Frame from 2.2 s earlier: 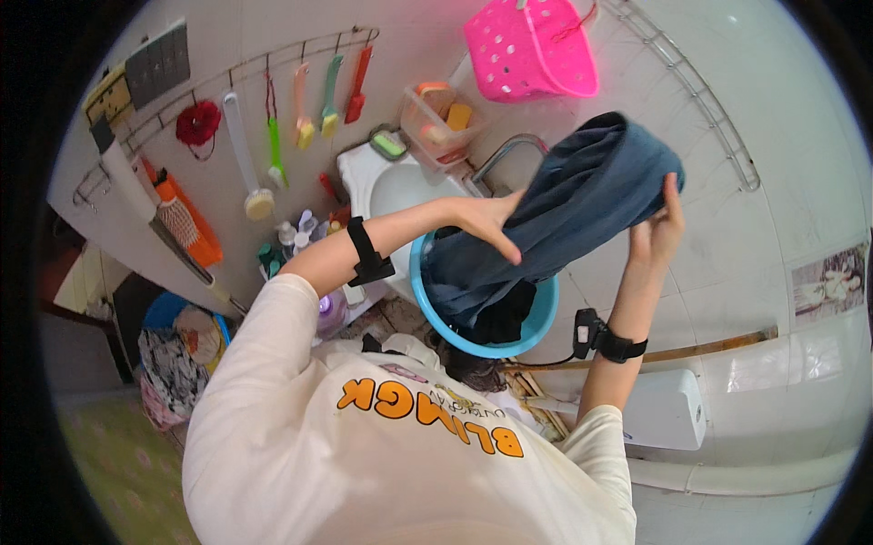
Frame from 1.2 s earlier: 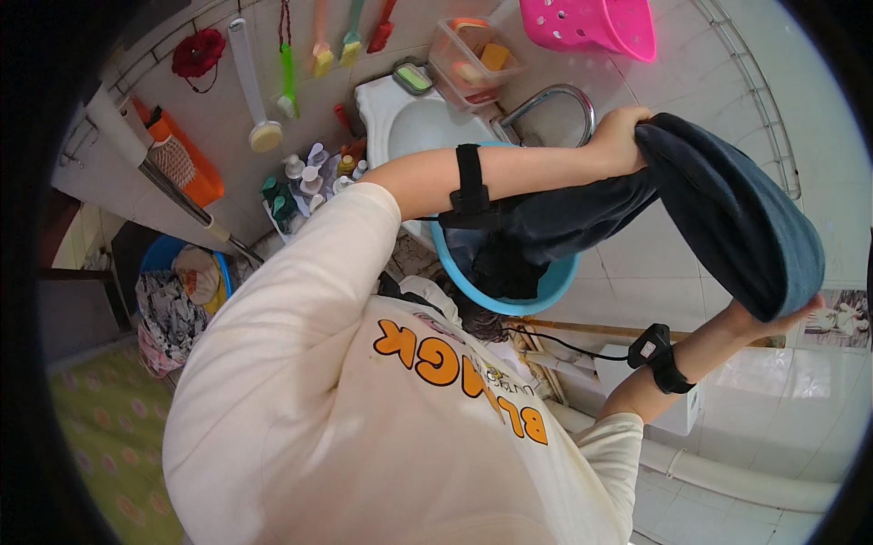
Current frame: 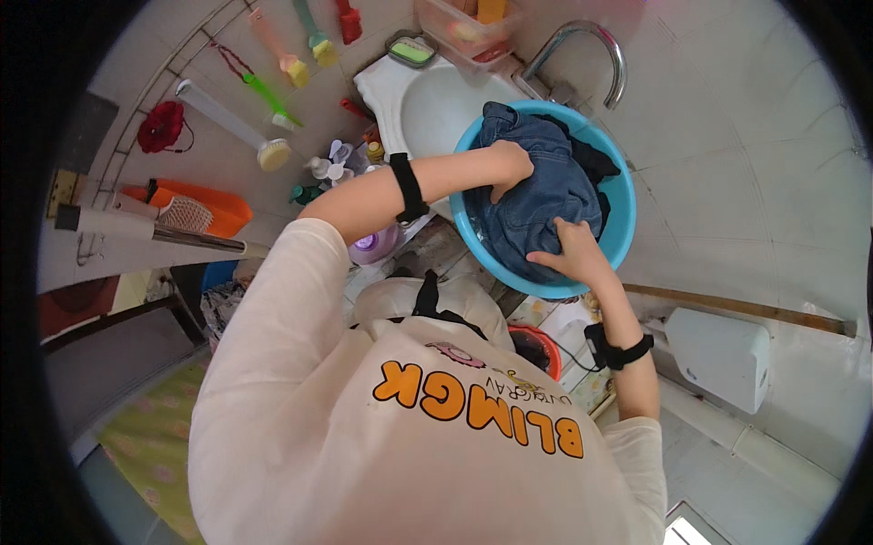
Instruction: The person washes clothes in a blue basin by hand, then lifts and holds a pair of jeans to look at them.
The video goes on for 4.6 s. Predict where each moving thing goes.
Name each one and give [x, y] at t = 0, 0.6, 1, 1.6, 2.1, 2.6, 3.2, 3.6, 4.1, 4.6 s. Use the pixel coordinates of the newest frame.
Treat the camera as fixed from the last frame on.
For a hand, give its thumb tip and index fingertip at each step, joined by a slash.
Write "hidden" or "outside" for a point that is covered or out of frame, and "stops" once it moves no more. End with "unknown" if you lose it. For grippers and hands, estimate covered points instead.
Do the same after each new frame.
left hand: [491, 200]/[508, 178] [493, 210]/[499, 191] [498, 209]/[510, 201] [500, 196]/[503, 188] [515, 179]/[528, 164] [528, 183]/[544, 163] [493, 186]/[503, 171] [499, 187]/[511, 166] [502, 182]/[515, 168] [502, 173]/[528, 149]
right hand: [531, 264]/[557, 229] [506, 242]/[528, 232] [493, 241]/[513, 235] [508, 235]/[528, 222] [511, 260]/[523, 240] [510, 255]/[516, 244] [506, 246]/[510, 236] [506, 248]/[510, 237] [499, 247]/[510, 237] [506, 242]/[520, 232]

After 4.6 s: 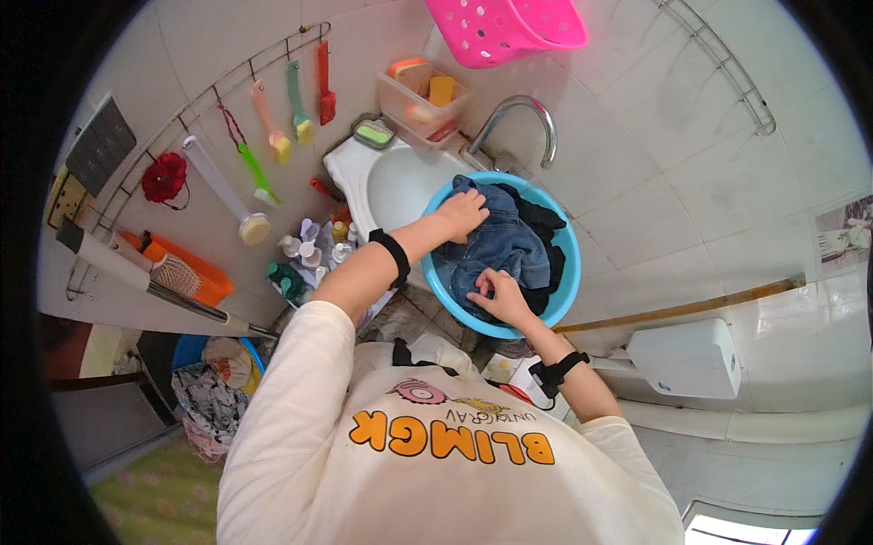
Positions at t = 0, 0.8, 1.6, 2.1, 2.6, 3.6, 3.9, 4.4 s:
blue denim jeans: [496, 245] [490, 253] [485, 245] [478, 249] [493, 257] [467, 267] [461, 274] [471, 262]
left hand: [461, 239]/[481, 215] [467, 228]/[475, 209] [484, 210]/[487, 200] [479, 234]/[488, 203] [469, 241]/[492, 233] [439, 258]/[460, 225] [435, 254]/[447, 239] [442, 247]/[466, 222]
right hand: [472, 298]/[483, 288] [530, 260]/[535, 260] [458, 298]/[480, 259] [462, 292]/[482, 260] [488, 273]/[518, 224] [468, 281]/[490, 241] [474, 273]/[477, 241] [473, 270]/[477, 237]

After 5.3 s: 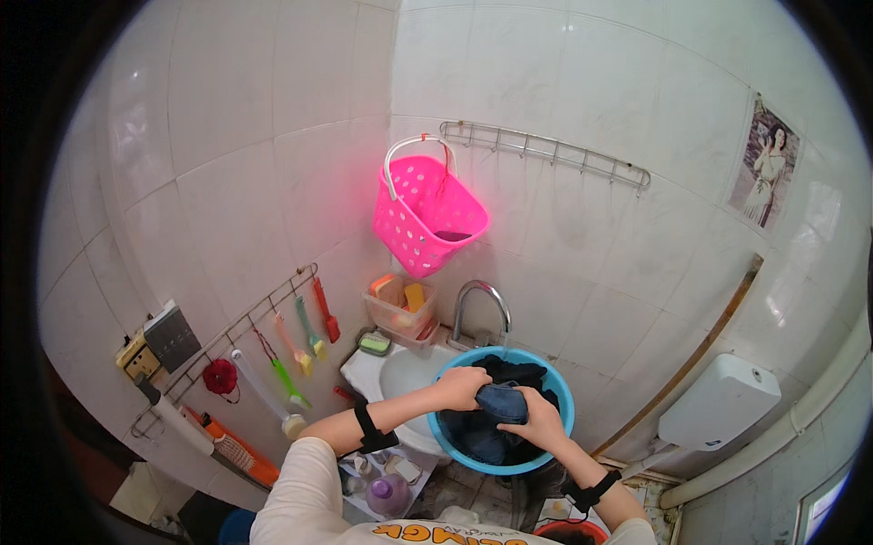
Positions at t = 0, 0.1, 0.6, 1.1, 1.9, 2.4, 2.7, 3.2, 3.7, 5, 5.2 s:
blue denim jeans: [496, 411] [492, 413] [486, 412] [483, 416] [480, 416] [486, 415] [486, 413] [481, 417] [484, 414] [486, 422] [483, 431]
left hand: [480, 403]/[486, 388] [473, 409]/[482, 393] [451, 443]/[462, 427] [448, 442]/[458, 435] [437, 438]/[448, 436] [454, 415]/[471, 407] [460, 441]/[473, 426] [464, 459]/[468, 453] [466, 461]/[469, 456] [491, 402]/[477, 383] [492, 401]/[477, 387]
right hand: [502, 425]/[515, 391] [497, 431]/[511, 396] [492, 461]/[492, 431] [488, 461]/[488, 435] [477, 454]/[479, 436] [479, 442]/[494, 414] [490, 455]/[502, 438] [486, 472]/[489, 457] [485, 471]/[490, 466] [511, 402]/[515, 403] [506, 404]/[510, 407]

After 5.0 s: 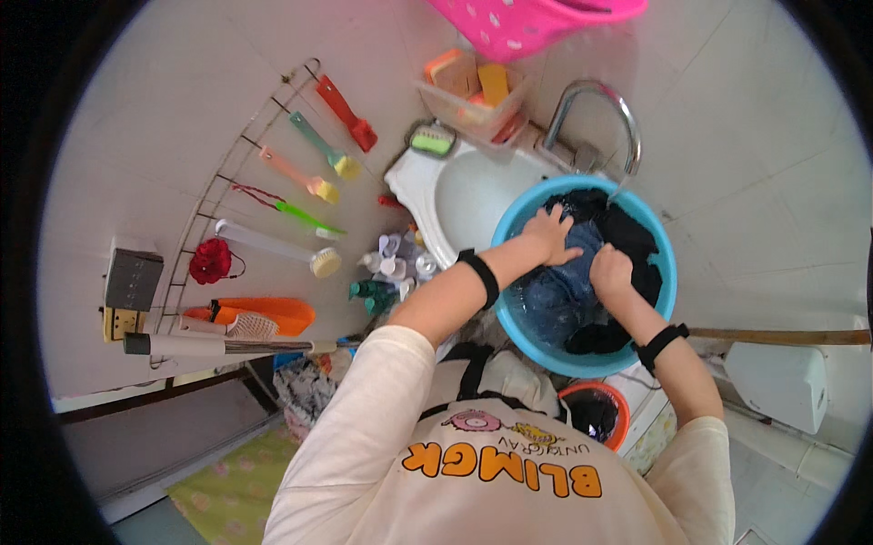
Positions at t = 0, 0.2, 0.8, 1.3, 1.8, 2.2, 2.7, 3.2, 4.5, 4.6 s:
black garment: [628, 238] [628, 238] [628, 238] [628, 238] [628, 238] [628, 238] [628, 238] [628, 238] [583, 241] [600, 239]
left hand: [576, 261]/[564, 226] [577, 258]/[563, 229] [574, 253]/[565, 228] [562, 269]/[566, 244] [514, 331]/[523, 302] [517, 333]/[528, 305] [515, 334]/[522, 310] [515, 322]/[520, 300] stops
right hand: [599, 264]/[603, 267] [593, 265]/[596, 269] [587, 258]/[589, 264] [593, 285]/[613, 275] [549, 353]/[565, 317] [546, 354]/[561, 312] [539, 353]/[548, 323] [546, 341]/[557, 316] [573, 260]/[580, 232] [582, 257]/[588, 232]

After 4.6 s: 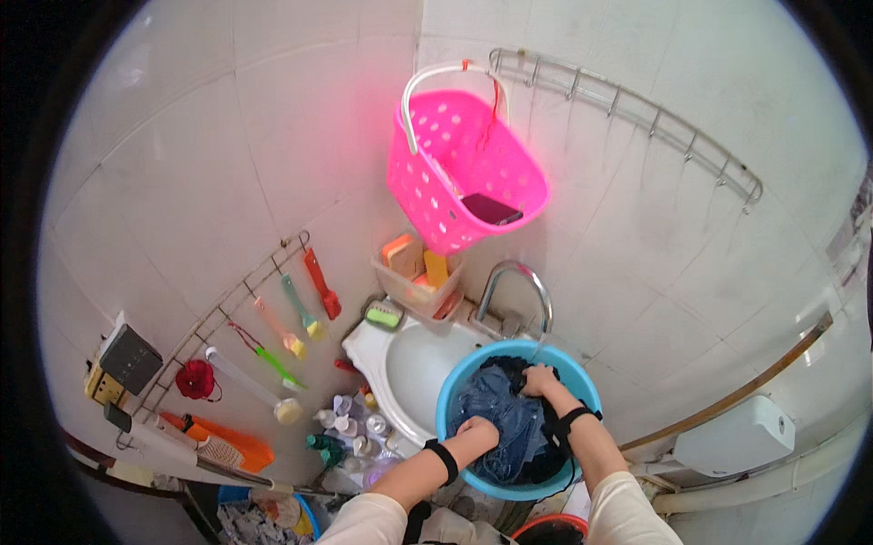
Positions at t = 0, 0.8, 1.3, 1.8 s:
blue denim jeans: [502, 417] [494, 412] [496, 433] [490, 438]
black garment: [527, 379] [539, 392] [545, 400] [539, 430]
left hand: [464, 460]/[461, 447] [463, 454]/[462, 439] [509, 411]/[524, 378] [506, 419]/[516, 374]
right hand: [513, 397]/[516, 375] [539, 415]/[544, 394] [517, 416]/[525, 395] [517, 416]/[520, 392]

